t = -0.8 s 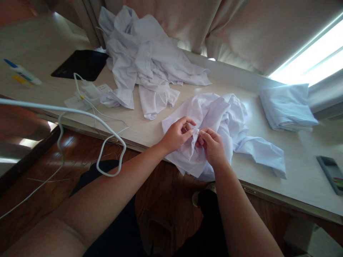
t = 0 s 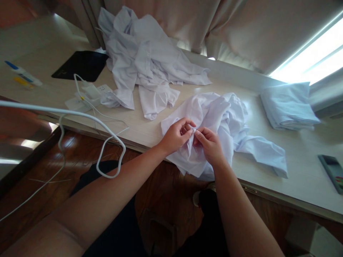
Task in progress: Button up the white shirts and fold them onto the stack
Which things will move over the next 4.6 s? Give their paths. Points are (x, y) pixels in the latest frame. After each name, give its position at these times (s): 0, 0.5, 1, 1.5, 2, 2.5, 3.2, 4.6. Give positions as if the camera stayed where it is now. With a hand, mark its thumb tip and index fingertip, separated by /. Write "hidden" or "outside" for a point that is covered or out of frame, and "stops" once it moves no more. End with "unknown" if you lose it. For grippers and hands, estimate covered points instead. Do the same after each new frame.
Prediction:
white button-up shirt: (210, 131) (208, 131) (210, 131) (206, 134) (195, 147) (199, 148) (198, 165) (197, 227)
left hand: (194, 132)/(196, 128) (190, 129)/(192, 128) (185, 126)/(187, 124) (166, 124)/(171, 121) (181, 119)/(183, 112) (184, 135)/(184, 128) (197, 149)/(191, 141) (183, 197)/(178, 207)
right hand: (197, 132)/(196, 138) (192, 131)/(193, 135) (190, 135)/(191, 133) (220, 131)/(226, 119) (202, 172)/(198, 168) (237, 141)/(244, 129) (214, 160)/(214, 146) outside/(218, 189)

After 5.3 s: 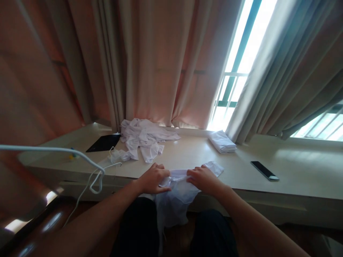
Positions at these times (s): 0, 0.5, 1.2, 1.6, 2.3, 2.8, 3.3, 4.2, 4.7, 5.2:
white button-up shirt: (176, 196) (181, 200) (185, 201) (187, 221) (187, 226) (182, 215) (178, 213) (190, 211) (196, 216) (190, 166)
left hand: (170, 191)/(169, 180) (165, 183)/(167, 182) (174, 160)/(168, 150) (174, 197)/(167, 184) unknown
right hand: (189, 181)/(190, 179) (197, 172)/(199, 170) (212, 166)/(213, 164) (210, 193)/(206, 170) (219, 205)/(216, 198) (227, 187)/(225, 183) (223, 193)/(233, 201) (238, 173)/(242, 180) (278, 217)/(277, 219) unknown

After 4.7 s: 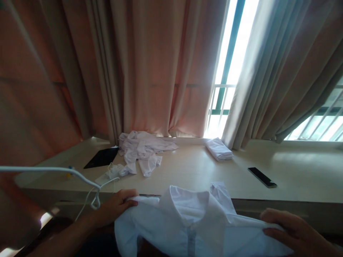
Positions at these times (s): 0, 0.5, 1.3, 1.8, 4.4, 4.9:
white button-up shirt: (190, 236) (187, 179) stops
left hand: (137, 198)/(134, 202) (165, 140)/(160, 142) (169, 149)/(166, 151) (170, 148)/(167, 148) (168, 156)/(167, 157) unknown

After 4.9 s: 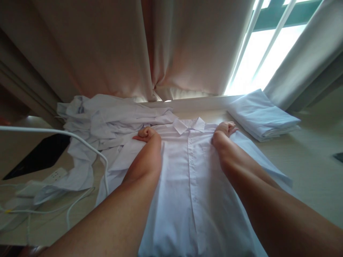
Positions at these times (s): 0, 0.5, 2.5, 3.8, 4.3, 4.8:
white button-up shirt: (192, 182) (192, 185) (187, 225) (185, 226) (189, 223) (189, 225)

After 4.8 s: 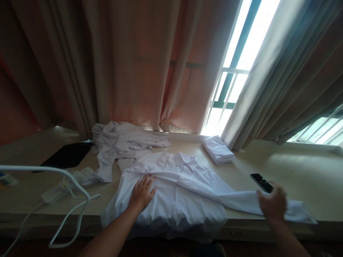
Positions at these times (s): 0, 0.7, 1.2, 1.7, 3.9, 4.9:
white button-up shirt: (175, 196) (173, 198) (179, 191) (181, 191) (181, 191) (160, 191)
left hand: (154, 188)/(154, 178) (147, 214)/(151, 203) (157, 173)/(158, 164) (163, 179)/(165, 172) (208, 230)/(211, 212) (179, 186)/(194, 191)
right hand: (248, 192)/(253, 181) (197, 189)/(199, 180) (199, 180)/(199, 171) (200, 179)/(197, 174) (312, 176)/(311, 172) (171, 143)/(174, 145)

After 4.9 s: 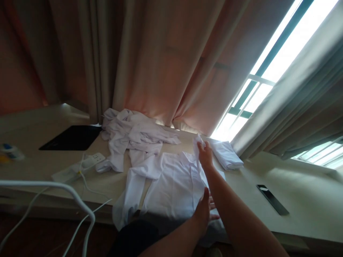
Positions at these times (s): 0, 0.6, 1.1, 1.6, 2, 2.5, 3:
white button-up shirt: (182, 189) (184, 191) (183, 193) (187, 193) (191, 197) (193, 198) (194, 197)
right hand: (199, 143)/(200, 146) (177, 172)/(178, 169) (220, 191)/(220, 187) (228, 198)/(229, 193) (236, 197)/(236, 195) (229, 196)/(228, 193) (228, 197)/(227, 197)

